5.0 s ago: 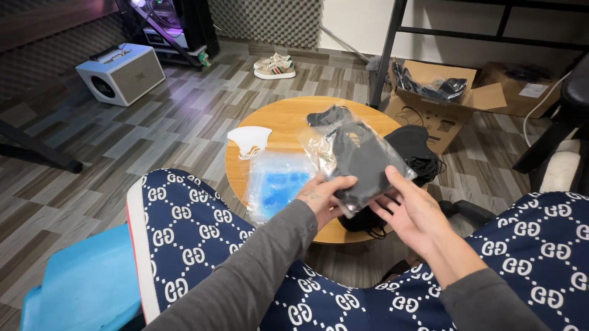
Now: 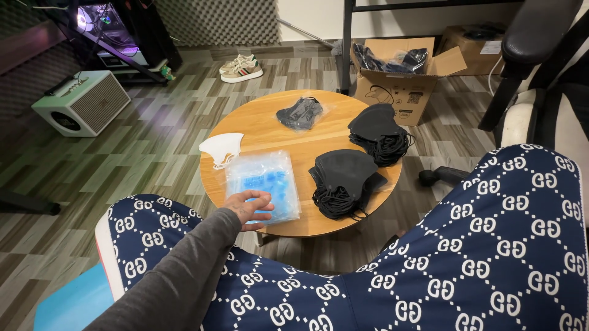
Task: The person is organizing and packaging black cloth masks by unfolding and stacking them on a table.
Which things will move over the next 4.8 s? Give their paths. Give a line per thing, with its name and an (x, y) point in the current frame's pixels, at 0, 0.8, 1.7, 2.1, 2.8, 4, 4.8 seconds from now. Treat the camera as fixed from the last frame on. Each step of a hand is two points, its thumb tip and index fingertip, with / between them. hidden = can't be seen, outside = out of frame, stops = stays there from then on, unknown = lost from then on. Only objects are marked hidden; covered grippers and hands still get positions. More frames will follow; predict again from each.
thick stack of black masks: hidden hidden hidden hidden (331, 161) (281, 225) (309, 177)
left hand: (269, 197)/(268, 197) (270, 197)/(268, 199) (269, 198)/(267, 198) (278, 186)/(275, 186) (280, 123)/(311, 129) (323, 216)/(313, 196) (325, 182)/(306, 178)

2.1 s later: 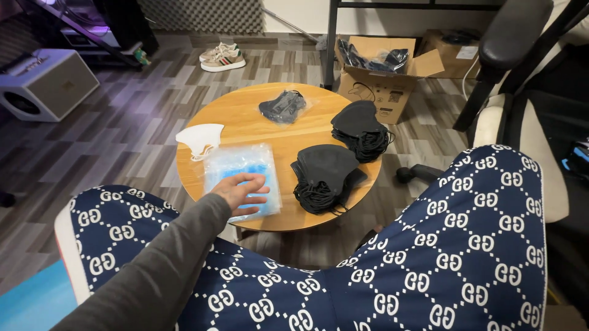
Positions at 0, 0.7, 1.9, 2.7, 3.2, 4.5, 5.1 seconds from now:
thick stack of black masks: hidden (367, 137) (320, 204) (316, 166) (316, 168) (316, 205) (316, 205)
black cloth mask: hidden hidden hidden hidden hidden (294, 176) (266, 194)
left hand: (264, 180)/(261, 180) (270, 114)/(300, 122) (311, 210)/(299, 190) (311, 177)/(292, 173) (297, 181)/(281, 175) (284, 164)/(282, 167) (259, 186)/(254, 191)
right hand: (511, 167)/(499, 157) (384, 129)/(381, 126) (313, 194)/(318, 175) (313, 159)/(321, 135) (327, 155)/(342, 129) (313, 160)/(313, 152) (332, 162)/(338, 143)

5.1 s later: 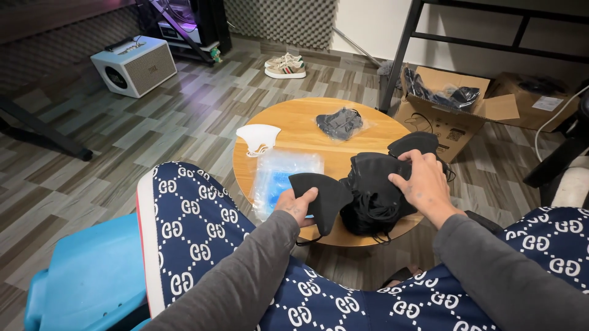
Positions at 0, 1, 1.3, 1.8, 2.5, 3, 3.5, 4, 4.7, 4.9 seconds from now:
black cloth mask: (322, 196) (325, 211) hidden hidden hidden hidden hidden hidden hidden hidden
black cloth mask: (377, 173) (335, 191) (338, 192) (343, 189) (341, 190) (320, 190) (318, 189) (322, 190) hidden hidden
black cloth mask: hidden hidden hidden hidden hidden (375, 173) (398, 166) (394, 159) (341, 189) (342, 189)
left hand: (319, 187)/(309, 191) (328, 184)/(328, 189) (317, 155)/(321, 176) (313, 157)/(321, 156) (336, 174)/(330, 183) (310, 181)/(303, 188) (307, 178)/(301, 186) (312, 180)/(308, 187) (322, 154)/(318, 179) (322, 154)/(322, 175)
right hand: (393, 180)/(403, 162) (354, 179)/(355, 173) (355, 182)/(360, 177) (361, 173)/(352, 179) (353, 168)/(346, 174) (389, 179)/(399, 161) (418, 150)/(418, 145) (415, 149)/(415, 143) (356, 168)/(359, 163) (355, 171)/(353, 171)

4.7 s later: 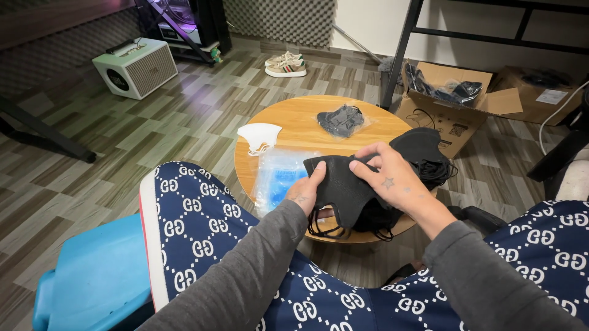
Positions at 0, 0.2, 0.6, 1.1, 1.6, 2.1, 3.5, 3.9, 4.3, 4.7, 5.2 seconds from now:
black cloth mask: (342, 185) (344, 186) (343, 187) (341, 189) (327, 186) (326, 183) hidden hidden hidden hidden hidden
black cloth mask: hidden hidden hidden hidden (377, 170) (400, 162) (348, 188) (345, 188) (335, 190) (331, 190) (330, 189)
left hand: (322, 150)/(320, 175) (322, 150)/(323, 171) (312, 155)/(321, 149) (337, 173)/(332, 182) (320, 174)/(310, 183) (316, 172)/(314, 178) (314, 154)/(323, 149) (320, 150)/(331, 158) (328, 178)/(320, 185) (322, 180)/(312, 187) (322, 179)/(312, 184)
right hand: (357, 164)/(361, 159) (356, 167)/(355, 167) (358, 171)/(348, 178) (351, 164)/(350, 168) (392, 180)/(402, 159) (423, 150)/(424, 145) (363, 169)/(352, 177) (358, 169)/(349, 179) (374, 168)/(378, 163) (394, 185)/(407, 160) (402, 178)/(411, 161)

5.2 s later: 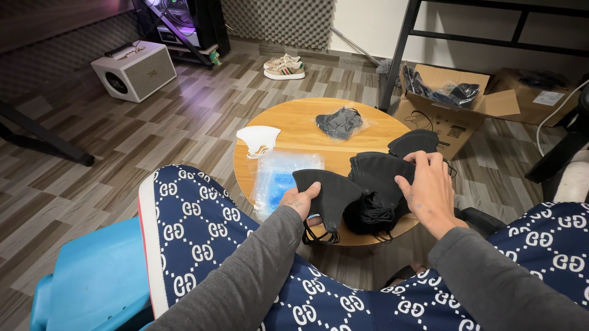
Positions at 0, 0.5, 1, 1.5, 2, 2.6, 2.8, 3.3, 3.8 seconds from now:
black cloth mask: (379, 172) (401, 177) (338, 189) (342, 192) (340, 193) (329, 191) stops
left hand: (320, 181)/(310, 186) (315, 177)/(314, 182) (335, 177)/(332, 181) (326, 162)/(319, 175) (306, 157)/(318, 156) (322, 183)/(316, 189) stops
right hand: (399, 179)/(408, 163) (419, 158)/(414, 157) (352, 175)/(357, 171) (355, 170)/(350, 176) (354, 176)/(340, 185) (382, 171)/(385, 157) (388, 184)/(398, 160) (393, 181)/(405, 160) (401, 175)/(408, 164)

